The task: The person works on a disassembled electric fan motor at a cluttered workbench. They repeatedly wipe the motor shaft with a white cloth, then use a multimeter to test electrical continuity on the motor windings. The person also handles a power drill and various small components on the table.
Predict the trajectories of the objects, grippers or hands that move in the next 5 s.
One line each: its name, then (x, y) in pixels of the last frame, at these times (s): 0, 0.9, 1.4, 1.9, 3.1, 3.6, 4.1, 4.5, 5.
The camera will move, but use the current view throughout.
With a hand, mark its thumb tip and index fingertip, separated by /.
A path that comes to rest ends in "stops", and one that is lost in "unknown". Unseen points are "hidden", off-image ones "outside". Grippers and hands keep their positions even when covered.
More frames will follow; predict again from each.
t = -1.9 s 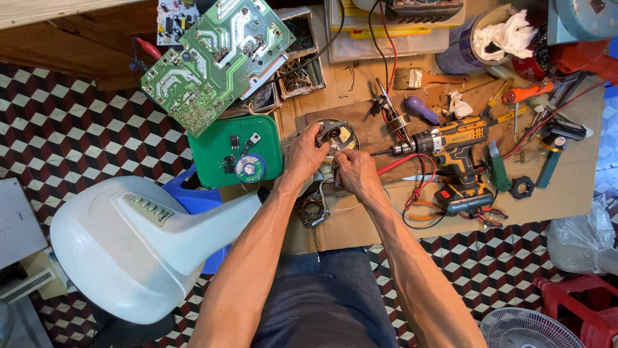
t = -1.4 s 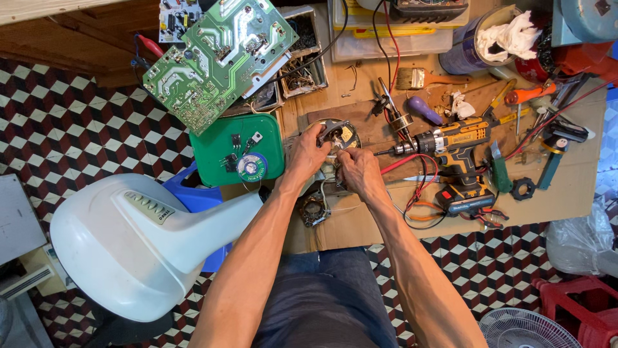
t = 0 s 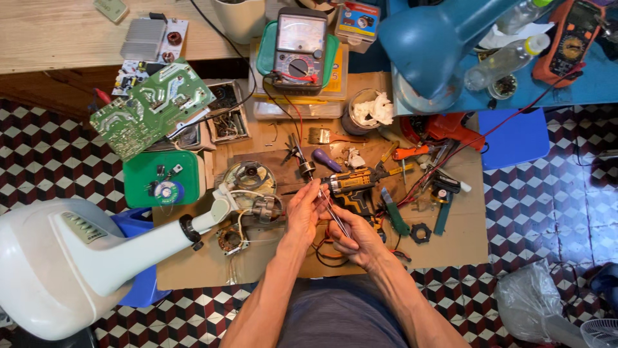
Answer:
long metal tweezers: (334, 216) (395, 191) (383, 176) (387, 173) stops
left hand: (314, 184)/(318, 181) (340, 165)/(340, 154) (250, 214)/(260, 223) (180, 199)/(191, 204) (320, 173)/(336, 173) (254, 191)/(268, 197) (237, 206)/(256, 220) (245, 210)/(254, 219) (247, 227)/(258, 227)
right hand: (341, 209)/(330, 218) (407, 205)/(399, 209) (387, 188)/(394, 186) (319, 202)/(325, 195) (452, 181)/(460, 170) (432, 203)/(427, 199) (426, 201)/(421, 199) (400, 211)/(396, 208) (363, 215)/(362, 207)

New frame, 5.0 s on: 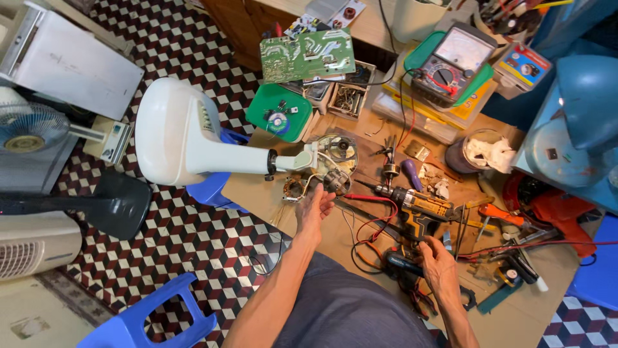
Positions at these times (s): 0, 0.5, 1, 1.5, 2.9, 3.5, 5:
left hand: (319, 187)/(325, 194) (290, 207)/(281, 203) (317, 193)/(312, 176) (346, 171)/(338, 179) (373, 172)/(371, 167) (394, 199)/(395, 195) (380, 240)/(407, 247)
right hand: (423, 242)/(424, 236) (390, 236)/(397, 228) (383, 226)/(407, 202) (382, 217)/(394, 208) (594, 285)/(564, 268) (481, 242)/(486, 236) (427, 234)/(404, 227)

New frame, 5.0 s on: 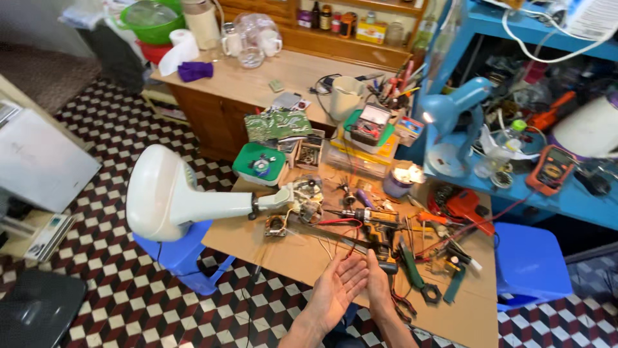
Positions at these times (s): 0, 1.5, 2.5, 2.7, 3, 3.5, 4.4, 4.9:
motor rotor with steel shaft: (348, 200) (348, 200) (348, 200) (332, 205) (333, 210) (337, 205) (325, 210) (325, 238)
left hand: (335, 256)/(356, 258) (258, 232)/(259, 226) (282, 198)/(282, 186) (281, 197)/(281, 184) (280, 197)/(280, 186) (280, 198)/(280, 187) (289, 197)/(293, 187) (245, 232)/(247, 226)
right hand: (368, 250)/(351, 254) (336, 232)/(332, 236) (327, 201)/(336, 197) (326, 202)/(339, 195) (324, 207)/(339, 202) (329, 197)/(339, 199) (319, 202)/(325, 206) (322, 229)/(324, 234)

